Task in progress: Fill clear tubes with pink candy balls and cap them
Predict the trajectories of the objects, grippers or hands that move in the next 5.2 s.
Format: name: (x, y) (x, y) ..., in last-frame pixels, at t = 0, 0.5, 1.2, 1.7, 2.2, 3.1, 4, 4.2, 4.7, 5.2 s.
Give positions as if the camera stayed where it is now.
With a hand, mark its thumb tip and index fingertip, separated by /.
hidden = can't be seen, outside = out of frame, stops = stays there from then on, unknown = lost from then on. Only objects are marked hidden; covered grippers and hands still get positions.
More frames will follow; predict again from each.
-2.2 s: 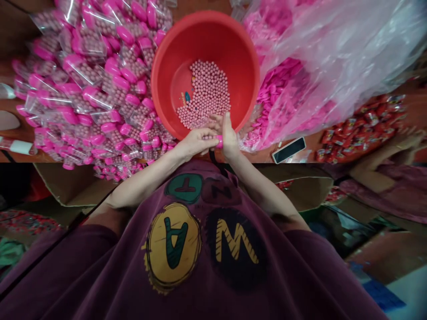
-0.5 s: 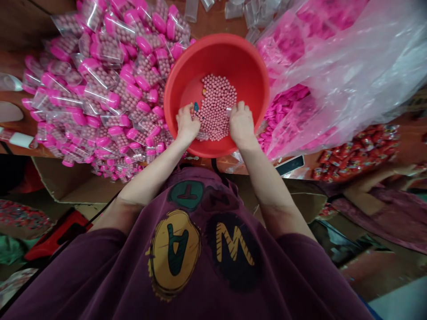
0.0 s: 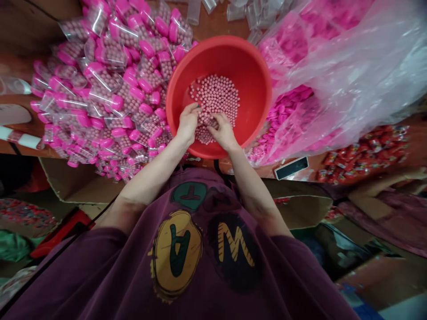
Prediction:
clear candy tube: (210, 122) (220, 122) (216, 129) (219, 138) (221, 142) (229, 138) (226, 145) (226, 145) (220, 150) (228, 149)
pink tube cap: hidden hidden hidden hidden hidden (238, 129) (233, 130) (235, 133) (236, 139) (240, 137)
left hand: (197, 115)/(200, 103) (217, 125)/(224, 118) (217, 125)/(214, 129) (227, 135)/(225, 136) (231, 137)/(229, 140) (241, 136)/(241, 134) (242, 139)/(239, 141) (243, 139)/(239, 142) (238, 141)/(232, 149) (239, 136)/(237, 145)
right hand: (208, 128)/(206, 116) (229, 125)/(226, 114) (223, 131)/(218, 123) (271, 140)/(267, 135) (266, 124)/(268, 116) (242, 141)/(239, 131) (240, 143)/(234, 137) (244, 147)/(235, 137) (252, 135)/(238, 130) (217, 154)/(233, 130)

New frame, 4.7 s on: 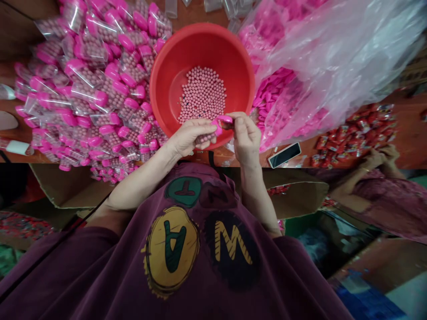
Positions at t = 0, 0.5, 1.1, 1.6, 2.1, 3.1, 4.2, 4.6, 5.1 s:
clear candy tube: (202, 126) (202, 126) (202, 126) (202, 126) (202, 126) (202, 126) (200, 115) (220, 93) (192, 112)
right hand: (236, 117)/(223, 115) (205, 141)/(219, 116) (202, 146)/(222, 115) (203, 147)/(223, 117) (207, 132)/(216, 111) (211, 124)/(209, 117) (198, 112)/(203, 100) (219, 96)/(213, 96) (183, 119)/(183, 105)

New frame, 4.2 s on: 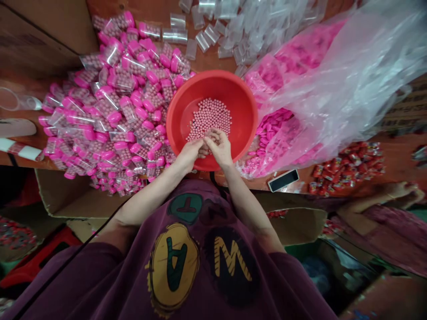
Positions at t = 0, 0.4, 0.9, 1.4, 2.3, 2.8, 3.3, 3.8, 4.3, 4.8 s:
clear candy tube: (207, 140) (225, 121) (200, 137) (209, 137) (207, 148) (206, 149) (210, 156) (228, 156) (216, 148) (217, 151)
pink tube cap: hidden hidden hidden hidden hidden hidden (261, 155) (263, 149) (227, 148) (224, 145)
left hand: (203, 139)/(207, 140) (171, 132)/(170, 120) (180, 133)/(178, 125) (209, 140)/(213, 136) (205, 148)/(214, 146) (201, 149)/(210, 145) (216, 151)/(216, 154) (242, 154)/(236, 149) (225, 151)/(222, 141) (221, 145)/(224, 142)
right hand: (205, 137)/(210, 126) (224, 124)/(218, 122) (191, 142)/(193, 130) (219, 138)/(213, 130) (211, 152)/(209, 147) (212, 149)/(216, 147) (260, 150)/(256, 148) (266, 151)/(262, 145) (228, 154)/(226, 142) (231, 146)/(224, 138)

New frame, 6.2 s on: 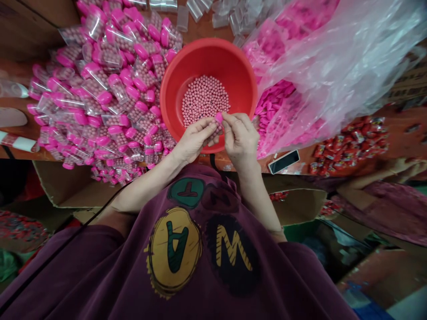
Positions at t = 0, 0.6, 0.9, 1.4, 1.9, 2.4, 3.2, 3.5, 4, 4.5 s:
clear candy tube: (213, 132) (211, 128) (211, 129) (206, 132) (217, 144) (219, 147) hidden hidden hidden hidden
pink tube cap: (219, 118) (217, 119) (216, 122) (213, 128) (229, 145) (227, 148) hidden hidden hidden hidden
left hand: (224, 122)/(219, 126) (223, 130)/(216, 127) (228, 131)/(216, 128) (221, 139)/(214, 131) (230, 149)/(222, 150) (229, 156)/(223, 146) (140, 20)/(146, 17) (187, 3)/outside (193, 21)/outside (206, 8)/outside
right hand: (225, 124)/(218, 115) (222, 125)/(215, 115) (220, 126)/(213, 119) (219, 132)/(210, 125) (241, 102)/(211, 103) (226, 107)/(203, 110) (248, 91)/(243, 89) (257, 17)/(253, 14) (221, 18)/(216, 4) outside

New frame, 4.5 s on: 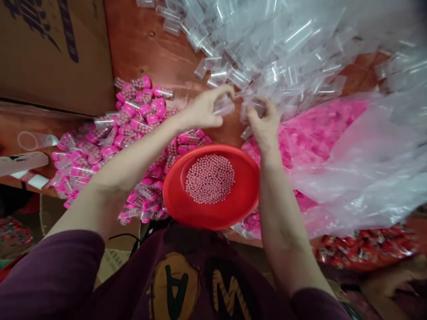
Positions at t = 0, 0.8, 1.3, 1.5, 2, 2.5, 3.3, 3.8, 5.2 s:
clear candy tube: (254, 108) (208, 200) (212, 204) (205, 204) (229, 179) (205, 174) (209, 210) (197, 207) (216, 219)
clear candy tube: (223, 107) (199, 207) (193, 212) (190, 215) (191, 222) stops
left hand: (214, 120)/(233, 103) (203, 199)/(207, 191) (189, 197)/(194, 187) (190, 201)/(195, 191) (192, 178)/(191, 163) (196, 177)/(196, 162) (208, 206)/(214, 208) (204, 201)/(206, 200) (225, 220)/(225, 208)
right hand: (245, 106)/(248, 100) (206, 205)/(203, 195) (213, 205)/(213, 195) (198, 211)/(203, 196) (232, 184)/(227, 175) (199, 176)/(203, 167) (210, 219)/(210, 210) (229, 211)/(228, 201) (230, 230)/(227, 215)

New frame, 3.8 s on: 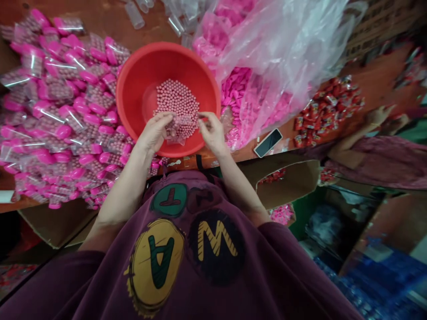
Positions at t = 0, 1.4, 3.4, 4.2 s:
clear candy tube: (169, 126) (187, 122) (184, 134) (177, 137)
pink tube cap: hidden (193, 111) (193, 131) (182, 133)
left hand: (172, 116)/(174, 116) (193, 114)/(191, 109) (193, 134)/(192, 131) (183, 132)/(185, 134)
right hand: (200, 118)/(198, 114) (199, 117)/(193, 110) (197, 104)/(184, 103) (178, 141)/(180, 130)

